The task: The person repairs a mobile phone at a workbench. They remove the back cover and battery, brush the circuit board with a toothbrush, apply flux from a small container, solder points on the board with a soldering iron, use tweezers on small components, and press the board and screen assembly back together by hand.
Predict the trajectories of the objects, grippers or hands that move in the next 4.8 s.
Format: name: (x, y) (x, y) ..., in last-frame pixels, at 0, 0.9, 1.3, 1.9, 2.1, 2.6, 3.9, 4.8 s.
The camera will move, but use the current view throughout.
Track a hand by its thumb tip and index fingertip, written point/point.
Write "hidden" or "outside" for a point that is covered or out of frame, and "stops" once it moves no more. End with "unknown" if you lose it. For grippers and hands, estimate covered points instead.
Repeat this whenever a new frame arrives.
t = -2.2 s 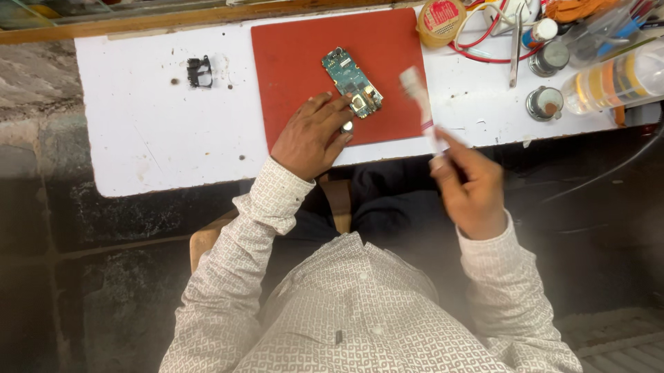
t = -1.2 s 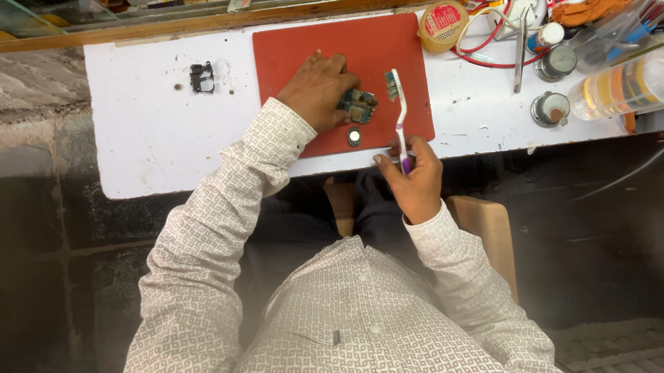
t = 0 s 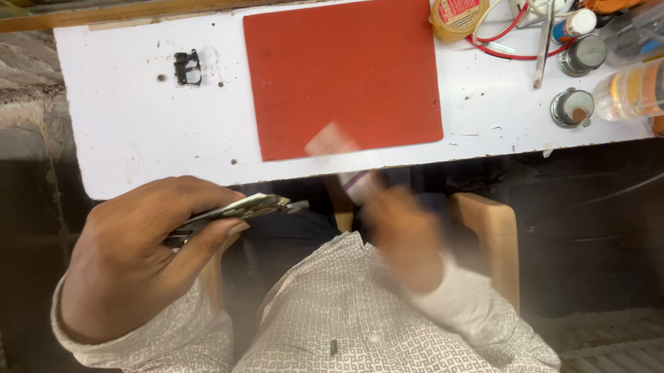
green phone circuit board with attached speaker: (228, 212) (341, 119) (349, 106) (341, 95) (344, 93) (358, 99) (323, 123) (343, 123)
white and purple toothbrush: (351, 176) (373, 223) (387, 217) (423, 65) (410, 59) (412, 58) (438, 57) (438, 57)
left hand: (237, 233)/(233, 206) (350, 123)/(349, 105) (351, 109)/(353, 89) (361, 157)/(362, 122) (363, 152)/(363, 132) (380, 95)/(370, 91) (331, 102)/(324, 79) (332, 102)/(330, 87)
right hand: (374, 216)/(363, 195) (402, 248)/(386, 221) (410, 238)/(397, 211) (436, 103)/(437, 81) (425, 96)/(426, 74) (424, 97)/(428, 74) (304, 185)/(311, 149) (441, 63)/(451, 28)

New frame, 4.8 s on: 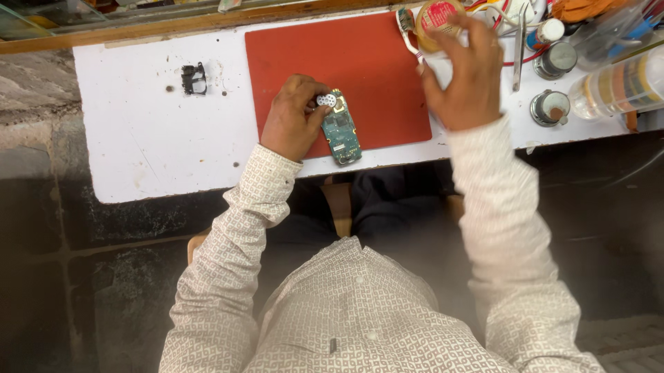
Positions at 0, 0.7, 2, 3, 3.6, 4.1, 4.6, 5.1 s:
yellow flux container: (437, 31) (451, 1) (329, 178) (307, 183) (293, 187) (292, 191) (302, 193) (321, 187)
round flux lid with red label: (441, 18) outside (482, 106) (488, 87) stops
metal tweezers: (519, 50) (519, 50) (519, 50) (519, 50) (519, 50) (519, 50) (584, 58) (480, 155)
left hand: (328, 108)/(325, 94) (322, 99)/(318, 71) (285, 168)/(344, 154) (262, 176)/(323, 158) (245, 183)/(308, 160) (243, 190)/(306, 164) (257, 188)/(316, 168) (280, 176)/(337, 168)
right hand: (426, 70)/(433, 38) (438, 25)/outside (461, 119)/(487, 82) (622, 99)/(633, 88) outside (530, 57)/(541, 49) (573, 52)/(597, 40) (469, 161)/(459, 149)

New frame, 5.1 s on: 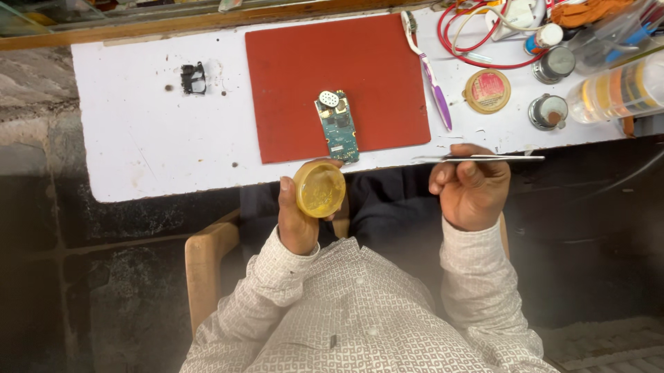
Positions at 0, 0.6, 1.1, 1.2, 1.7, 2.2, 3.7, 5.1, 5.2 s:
yellow flux container: (320, 189) (338, 178) (341, 177) (340, 177) (335, 174) (208, 151) (185, 129) stops
metal tweezers: (479, 159) (399, 196) (389, 198) (391, 200) (410, 182) (421, 147) (381, 118) stops
left hand: (279, 177)/(336, 169) (297, 160)/(357, 158) (311, 170)/(353, 155) (310, 169)/(350, 153) (307, 166)/(343, 150) (178, 144)/(209, 130) (335, 108)/(334, 91) stops
right hand: (468, 164)/(458, 151) (377, 191)/(385, 181) (368, 189)/(367, 180) (370, 193)/(370, 184) (390, 183)/(398, 170) (423, 150)/(419, 136) (370, 118)/(378, 111) stops

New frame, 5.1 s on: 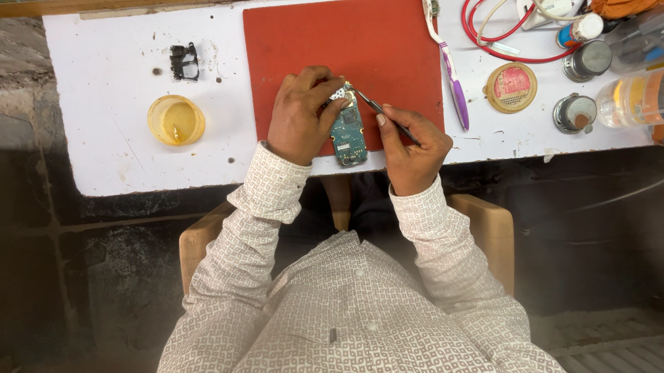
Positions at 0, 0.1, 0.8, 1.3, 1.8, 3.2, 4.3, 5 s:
metal tweezers: (387, 115) (386, 115) (379, 112) (374, 112) (388, 115) (367, 116) (377, 116) (431, 94)
left hand: (344, 100)/(341, 81) (344, 100)/(341, 81) (344, 101)/(341, 81) (344, 100)/(341, 81) (345, 103)/(340, 86) (330, 102)/(327, 84) (332, 101)/(329, 83) (340, 100)/(338, 82)
right hand: (382, 116)/(386, 109) (382, 115)/(386, 107) (380, 116)/(382, 108) (377, 117)/(378, 113) (389, 118)/(393, 110) (373, 126)/(373, 118) (379, 125)/(380, 117) (429, 107)/(431, 94)

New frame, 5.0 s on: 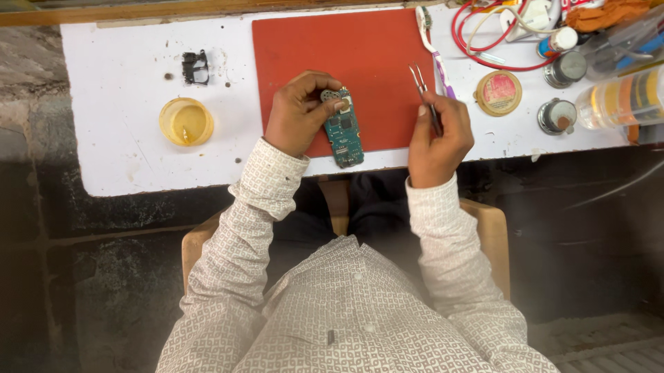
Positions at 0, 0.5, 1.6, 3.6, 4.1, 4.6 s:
metal tweezers: (426, 98) (423, 85) stops
dark grey soldering iron: hidden hidden outside outside outside (635, 197)
left hand: (342, 104)/(340, 87) (340, 113)/(336, 92) (332, 113)/(327, 92) (325, 111)/(318, 93) (331, 112)/(329, 92) (337, 113)/(330, 96)
right hand: (426, 110)/(427, 98) (438, 99)/(446, 86) outside outside unknown

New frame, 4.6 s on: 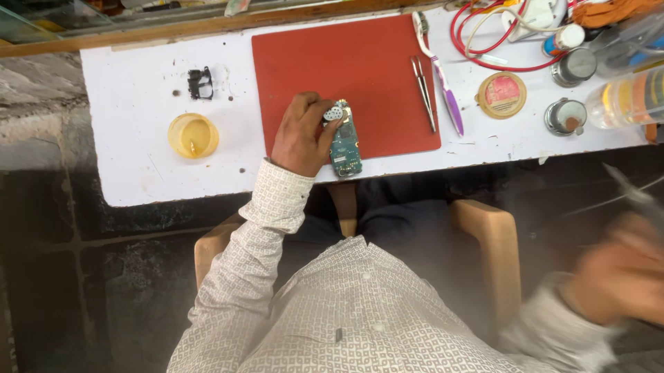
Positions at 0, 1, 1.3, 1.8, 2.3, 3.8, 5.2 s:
dark grey soldering iron: (643, 203) (420, 135) (415, 135) stops
right hand: (649, 252)/(652, 217) (402, 123)/(404, 120) (393, 122)/(396, 119) stops

